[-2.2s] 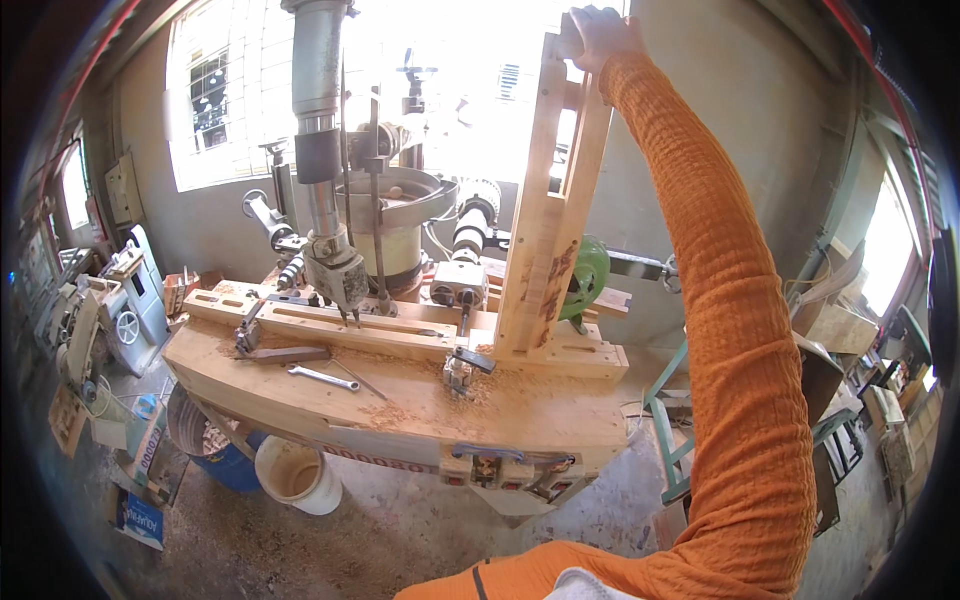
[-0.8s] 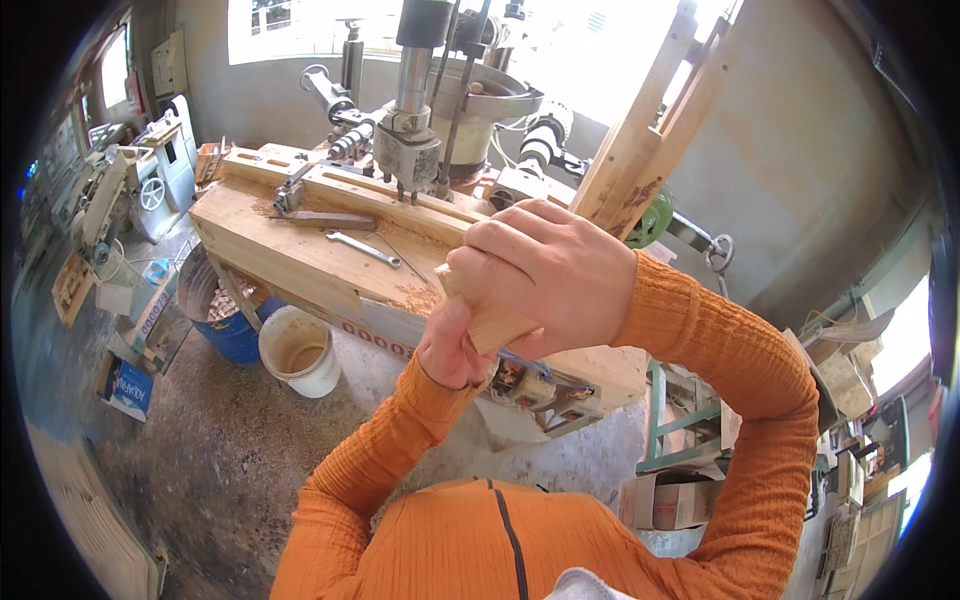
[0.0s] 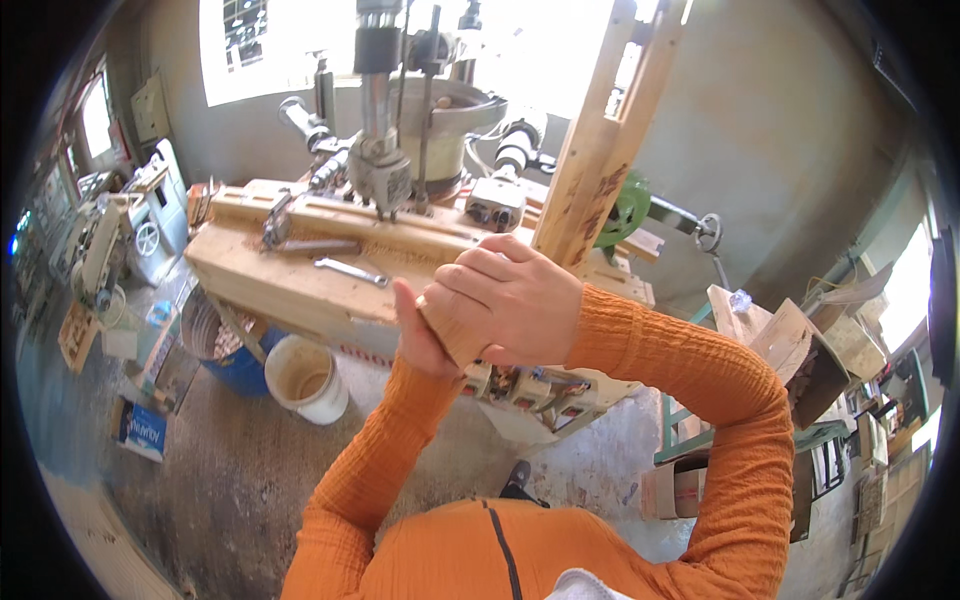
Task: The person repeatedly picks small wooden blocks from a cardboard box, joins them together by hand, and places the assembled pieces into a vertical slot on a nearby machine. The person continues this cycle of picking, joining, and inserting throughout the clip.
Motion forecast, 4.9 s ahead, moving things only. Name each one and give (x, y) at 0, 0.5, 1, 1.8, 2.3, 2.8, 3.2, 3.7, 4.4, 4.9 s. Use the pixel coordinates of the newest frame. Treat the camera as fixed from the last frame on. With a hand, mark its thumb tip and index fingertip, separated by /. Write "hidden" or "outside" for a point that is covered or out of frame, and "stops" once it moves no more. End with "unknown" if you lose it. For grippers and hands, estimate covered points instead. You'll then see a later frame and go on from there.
stack of small wooden blocks: (453, 325) outside outside outside outside outside hidden hidden hidden hidden
left hand: (385, 277)/(469, 258) (413, 407)/(428, 409) (429, 426)/(432, 422) (440, 476)/(437, 471) (438, 474)/(433, 473) (453, 471)/(447, 470) (445, 477)/(437, 475) (468, 499)/(459, 494) (636, 512)/(635, 497) (747, 459)/(749, 452)
right hand: (475, 325)/(436, 286) outside outside (646, 6)/outside (642, 18)/outside outside (655, 16)/outside (589, 392)/(589, 375) (683, 530)/(690, 511) (712, 522)/(716, 508)

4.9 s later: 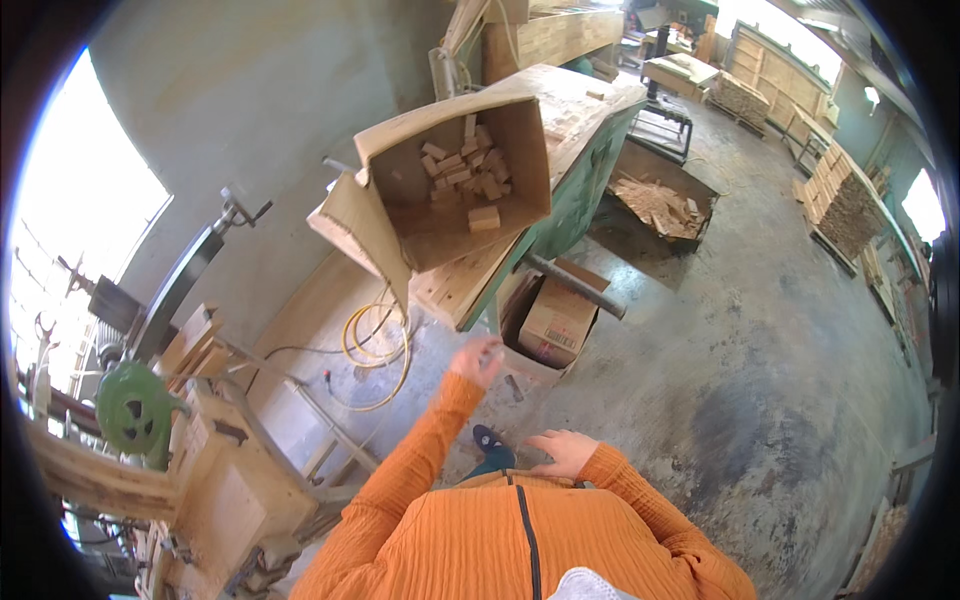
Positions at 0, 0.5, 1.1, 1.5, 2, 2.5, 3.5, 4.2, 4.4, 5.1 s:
pair of small wooden blocks: (483, 219) (486, 222) (467, 308) (464, 350) (495, 322) (491, 381) (531, 567) (529, 569) (531, 570) (540, 573)
small wooden block: hidden hidden hidden (447, 200) (502, 287) (491, 351) (518, 542) (522, 545) (525, 544) (531, 547)
left hand: (504, 357)/(501, 341) (489, 235)/(478, 208) (473, 310)/(454, 294) (469, 343)/(458, 339) (502, 315)/(481, 308) (507, 378)/(486, 371) (538, 548)/(510, 551) (537, 549)/(512, 551) (541, 549)/(516, 551) (554, 552)/(528, 553)
right hand: (537, 470)/(532, 439) (559, 384)/(562, 358) (483, 199)/(476, 182) (453, 207)/(447, 186) (507, 292)/(502, 278) (501, 359)/(486, 344) (532, 536)/(507, 538) (541, 544)/(515, 540) (543, 542)/(517, 537) (540, 537)/(520, 545)

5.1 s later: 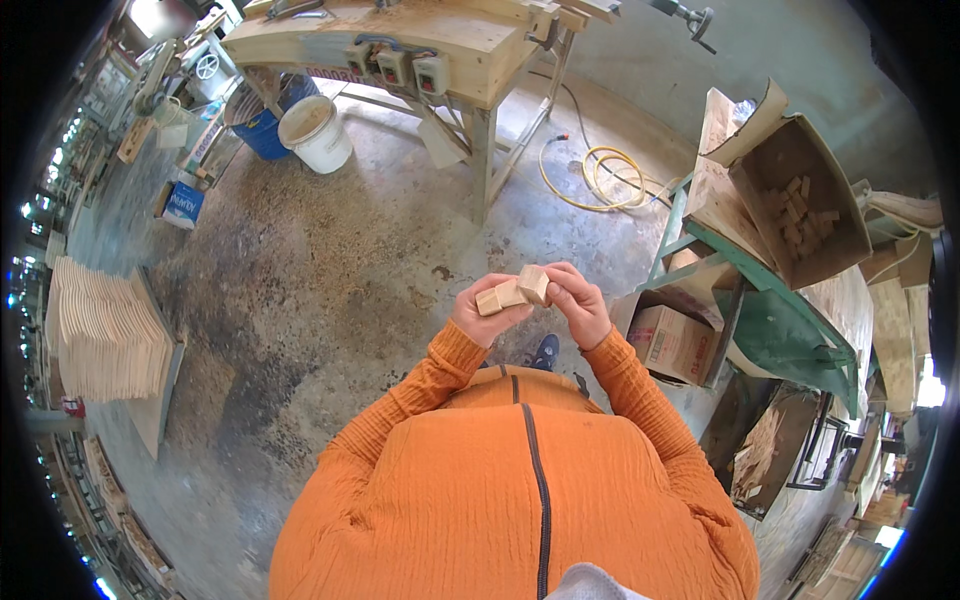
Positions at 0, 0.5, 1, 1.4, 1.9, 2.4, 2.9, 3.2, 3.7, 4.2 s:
pair of small wooden blocks: (499, 297) (504, 299) (508, 313) (510, 322) (512, 325) (494, 302) (516, 317) (519, 321) (518, 317) (508, 310)
small wooden block: (534, 283) (537, 291) (544, 300) (549, 317) (551, 319) (554, 302) (554, 317) (556, 321) (553, 317) (556, 311)
left hand: (527, 310)/(523, 283) (531, 310)/(525, 283) (532, 317)/(527, 289) (531, 325)/(530, 299) (535, 332)/(533, 304) (524, 317)/(509, 279) (525, 329)/(522, 299) (527, 329)/(523, 304) (528, 330)/(524, 304) (518, 328)/(511, 296)
right hand: (550, 289)/(534, 272) (549, 298)/(540, 278) (543, 314)/(541, 281) (537, 326)/(535, 294) (538, 330)/(537, 300) (544, 315)/(547, 287) (541, 326)/(542, 299) (542, 329)/(543, 304) (542, 330)/(543, 305) (543, 325)/(547, 298)

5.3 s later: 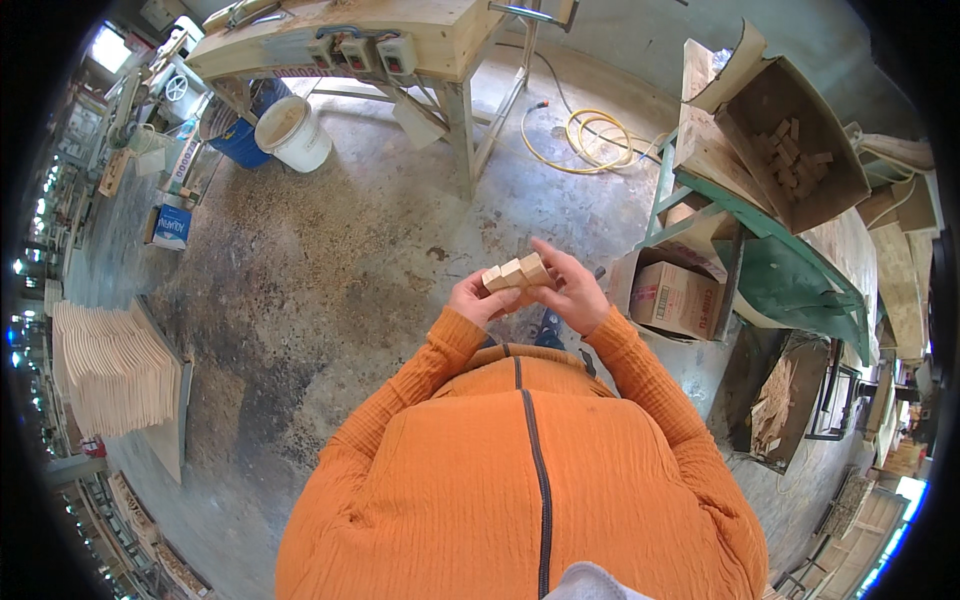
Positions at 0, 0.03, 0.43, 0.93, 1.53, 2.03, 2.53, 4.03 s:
pair of small wooden blocks: (502, 277) (501, 277) (497, 275) (508, 270) (509, 227) (486, 213) (408, 228) hidden
small wooden block: (534, 268) (534, 268) (520, 256) (528, 255) (519, 206) (483, 190) (401, 208) hidden
left hand: (513, 291)/(511, 276) (513, 290)/(512, 275) (508, 279)/(506, 265) (510, 273)/(506, 267) (484, 204)/(518, 214) (456, 167)/(502, 182) (382, 194)/(423, 193) (281, 178)/(288, 177)
right hand: (535, 290)/(533, 249) (534, 288)/(533, 249) (527, 271)/(528, 247) (522, 292)/(533, 244) (519, 255)/(525, 192) (503, 229)/(485, 173) (419, 240)/(394, 196) unknown

